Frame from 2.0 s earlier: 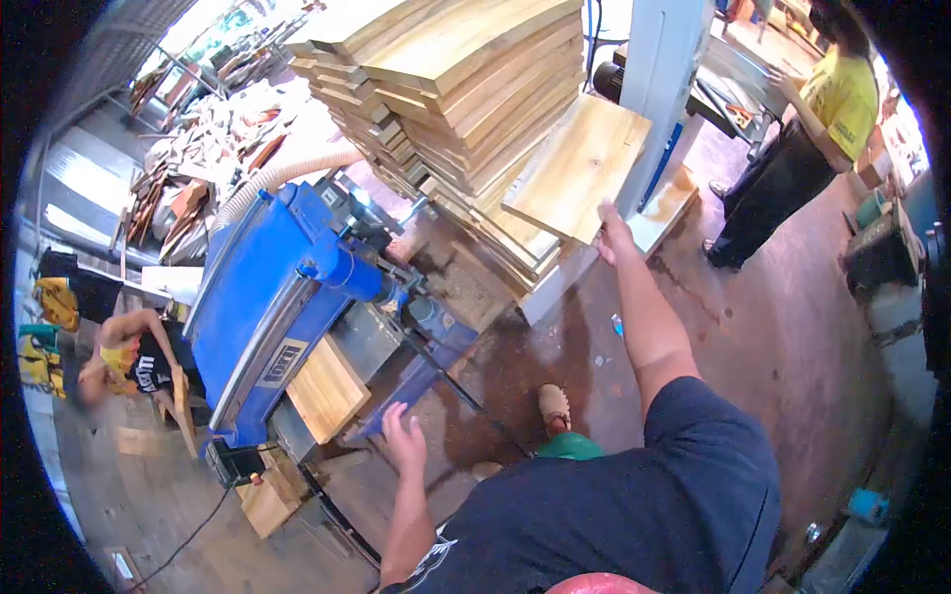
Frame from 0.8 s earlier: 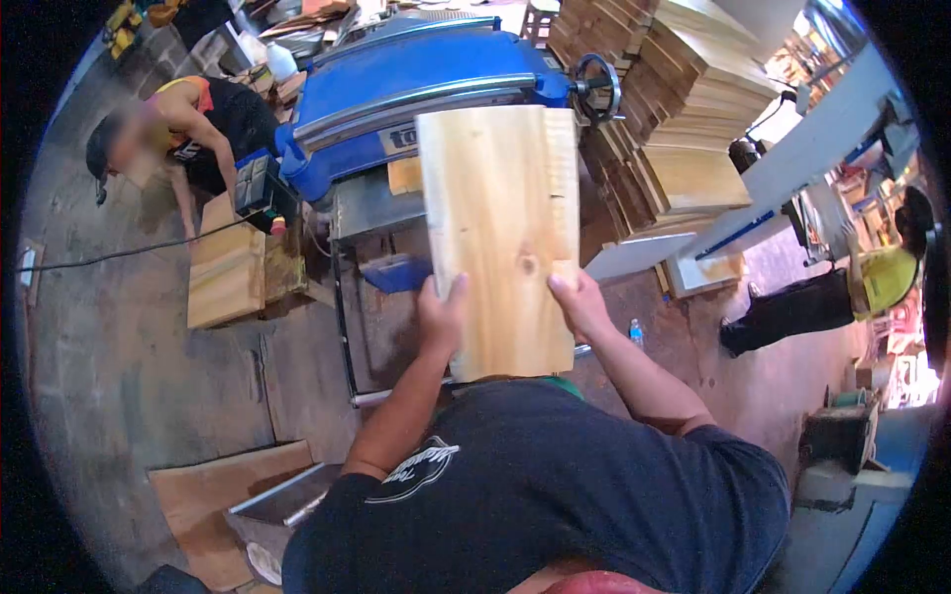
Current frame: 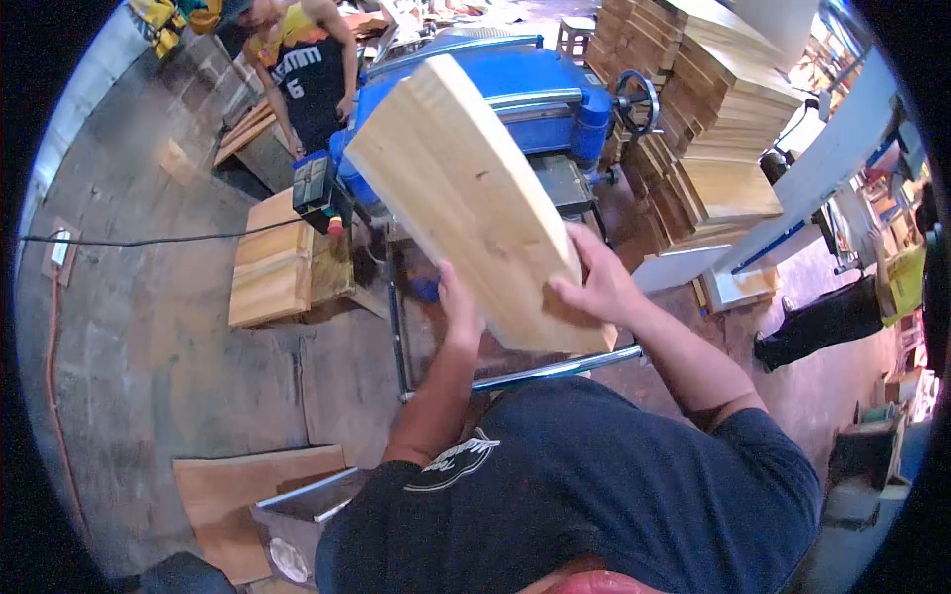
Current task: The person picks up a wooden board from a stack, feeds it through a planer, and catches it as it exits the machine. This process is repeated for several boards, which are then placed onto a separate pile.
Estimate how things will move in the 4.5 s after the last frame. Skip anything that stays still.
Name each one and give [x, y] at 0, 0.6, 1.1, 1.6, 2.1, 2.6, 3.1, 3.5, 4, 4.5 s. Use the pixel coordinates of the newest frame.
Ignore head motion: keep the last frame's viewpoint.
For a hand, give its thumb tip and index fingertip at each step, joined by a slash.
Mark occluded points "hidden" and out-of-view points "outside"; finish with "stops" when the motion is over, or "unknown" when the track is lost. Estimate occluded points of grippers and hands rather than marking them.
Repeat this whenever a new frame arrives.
wooden board with dark knot: [475, 215] [464, 246] [510, 218] [517, 254] [500, 227] [492, 214] [498, 202] [496, 197] [489, 180] [489, 180]
yellowish wooden board: [728, 193] [728, 193] [728, 193] [728, 193] [728, 193] [728, 193] [728, 193] [729, 192] [724, 208] [689, 272]
left hand: [443, 261]/[466, 250] [515, 172]/[547, 158] [475, 221]/[497, 216] [486, 255]/[490, 265] [516, 272]/[512, 261] [507, 235]/[502, 228] [505, 218]/[501, 213] [503, 211]/[505, 204] [613, 275]/[615, 265] [683, 254]/[667, 261]
right hand: [552, 288]/[551, 229] [589, 329]/[568, 277] [597, 281]/[590, 271] [576, 271]/[564, 283] [547, 248]/[541, 265] [536, 226]/[536, 242] [611, 223]/[601, 229] [712, 207]/[704, 222] [708, 238]/[707, 240] [696, 335]/[686, 325]

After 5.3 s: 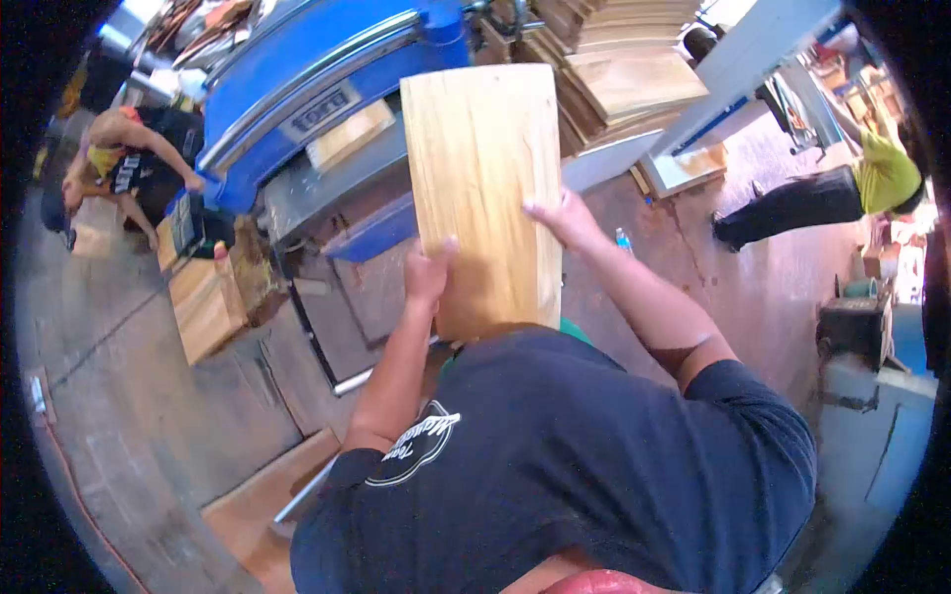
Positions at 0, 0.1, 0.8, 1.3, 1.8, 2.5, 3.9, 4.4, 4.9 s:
yellowish wooden board: [484, 200] [453, 198] [266, 285] [312, 255] [354, 220] [372, 195] [361, 159] [344, 146] [344, 146]
pale pinkish wooden board: [636, 80] [636, 80] [636, 80] [636, 80] [636, 80] [636, 80] [652, 93] [627, 160] [568, 168]
left hand: [452, 240]/[445, 233] [421, 238]/[418, 231] [283, 256]/[308, 235] [341, 206]/[375, 192] [392, 194]/[429, 184] [385, 263]/[367, 248] [379, 173]/[372, 162] [587, 128]/[577, 137] [538, 58]/[535, 61]
right hand: [525, 206]/[527, 191] [502, 262]/[504, 241] [392, 385]/[352, 334] [196, 316]/[144, 259] [453, 237]/[458, 190] [413, 226]/[431, 226] [646, 128]/[659, 130] [654, 210]/[651, 204] [618, 261]/[615, 240]

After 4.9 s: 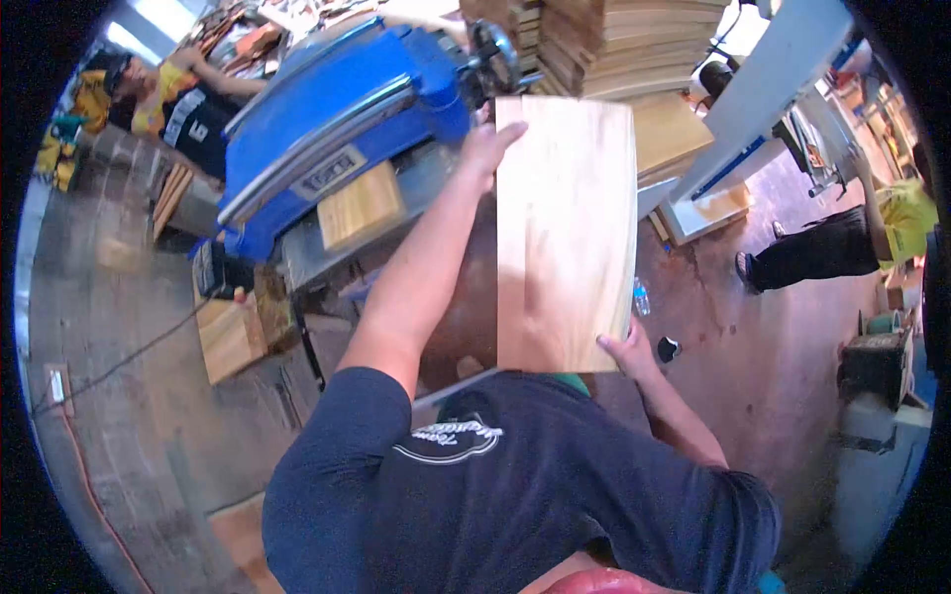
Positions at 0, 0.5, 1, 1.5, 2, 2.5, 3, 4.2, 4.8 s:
pale pinkish wooden board: [565, 235] [356, 276] [273, 306] [262, 349] [322, 304] [338, 274] [345, 248] [357, 216] [357, 216]
golden wooden board: [669, 131] [669, 131] [669, 131] [669, 131] [669, 131] [669, 131] [669, 131] [622, 209] [568, 230]
left hand: [523, 129]/[523, 130] [368, 349]/[369, 326] [251, 300]/[259, 280] [246, 273]/[264, 244] [279, 358]/[318, 338] [359, 330]/[346, 314] [358, 283]/[355, 278] [552, 180]/[553, 193] [540, 249]/[525, 228]
right hand: [600, 339]/[603, 314] [444, 336]/[453, 306] [377, 383]/[386, 342] [332, 407]/[307, 368] [383, 331]/[395, 317] [392, 289]/[407, 291] [394, 245]/[410, 254] [642, 267]/[631, 263] [606, 281]/[601, 276]

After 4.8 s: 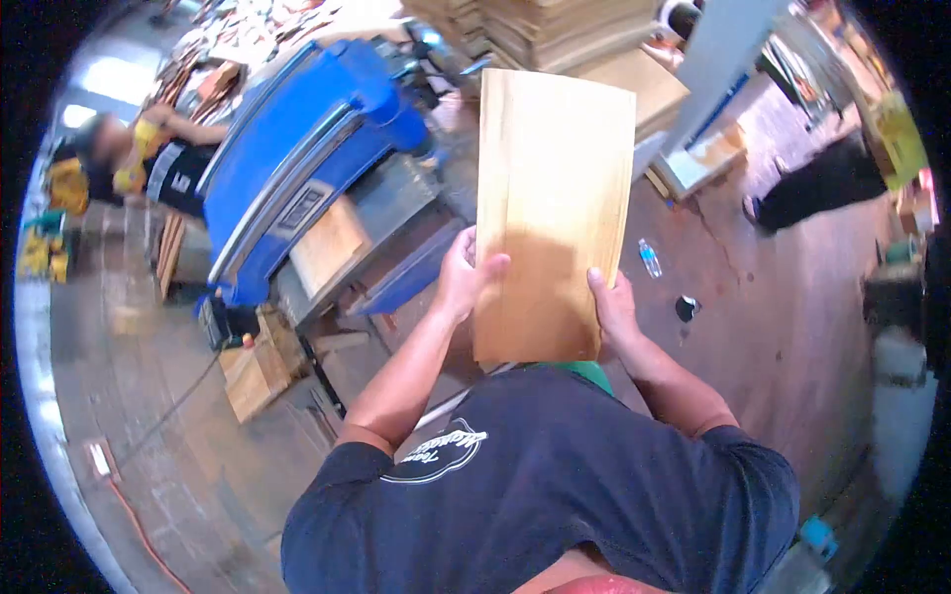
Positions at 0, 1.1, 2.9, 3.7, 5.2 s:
golden wooden board: [550, 215] [271, 353] [309, 321] [350, 263] [326, 239]
pale wooden board with small knots: [648, 86] [648, 86] [648, 86] [648, 86] [635, 113]
left hand: [510, 255]/[493, 232] [195, 365]/[190, 340] [265, 330]/[281, 310] [372, 305]/[358, 291] [576, 138]/[572, 122]
right hand: [591, 272]/[588, 264] [348, 391]/[359, 357] [380, 431]/[376, 380] [392, 279]/[400, 282] [663, 160]/[663, 178]

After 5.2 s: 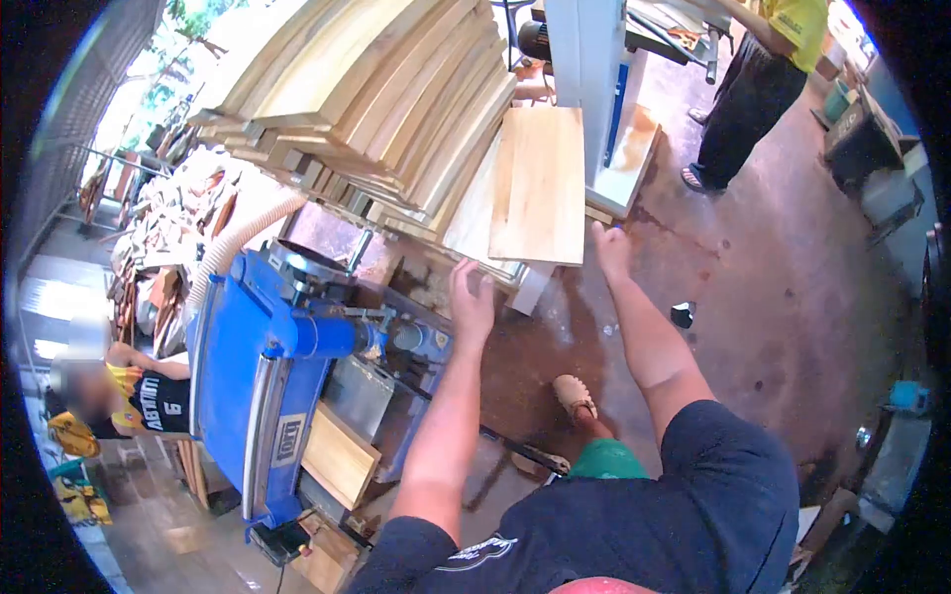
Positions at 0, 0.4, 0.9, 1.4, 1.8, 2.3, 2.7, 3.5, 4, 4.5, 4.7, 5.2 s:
pale wooden board with small knots: [538, 184] [557, 182] [573, 332] [431, 463] [388, 523] [397, 525] [383, 517] [364, 521] [353, 476] [327, 473] stops
wooden board with long crack: hidden hidden hidden hidden hidden hidden hidden hidden [356, 36] [356, 36] [355, 36] [394, 29]
left hand: [486, 281]/[474, 267] [496, 358]/[486, 344] [540, 334]/[549, 337] [307, 435]/[320, 413] [364, 542]/[366, 529] [447, 568]/[442, 551] [420, 533]/[440, 516] [404, 554]/[403, 535] [392, 518]/[401, 495] [392, 530]/[410, 505] [408, 523]/[427, 501] [409, 499]/[433, 475]
right hand: [586, 230]/[595, 248] [581, 223]/[589, 226] [612, 392]/[609, 382] [547, 507]/[537, 471] [473, 555]/[464, 528] [449, 550]/[453, 534] [427, 584]/[425, 562] [430, 560]/[397, 555] [393, 511]/[370, 506] [276, 378]/[269, 356] [306, 134]/[332, 70] [430, 26]/[425, 40]

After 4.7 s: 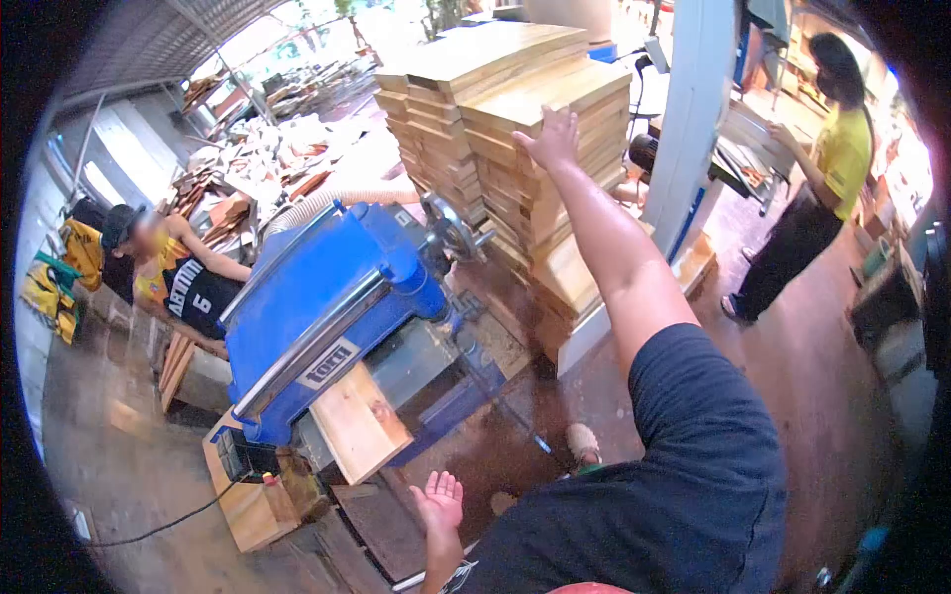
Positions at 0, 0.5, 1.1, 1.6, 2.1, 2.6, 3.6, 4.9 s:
wooden board with long crack: [547, 92] [569, 101] [546, 300] [487, 394] [437, 437] [430, 448] [384, 430] [375, 408]
left hand: [407, 486]/[434, 473] [444, 441]/[474, 429] [508, 305]/[522, 307] [431, 435]/[442, 415] [376, 476]/[395, 461] [381, 465]/[400, 452] [415, 479]/[399, 465] [389, 438]/[379, 426]
right hand: [517, 134]/[549, 107] [610, 112]/[598, 119] [636, 377]/[612, 343] [461, 280]/[467, 280] [467, 486]/[475, 458] [476, 495]/[477, 483] [427, 449]/[433, 454] [562, 166]/[564, 140]

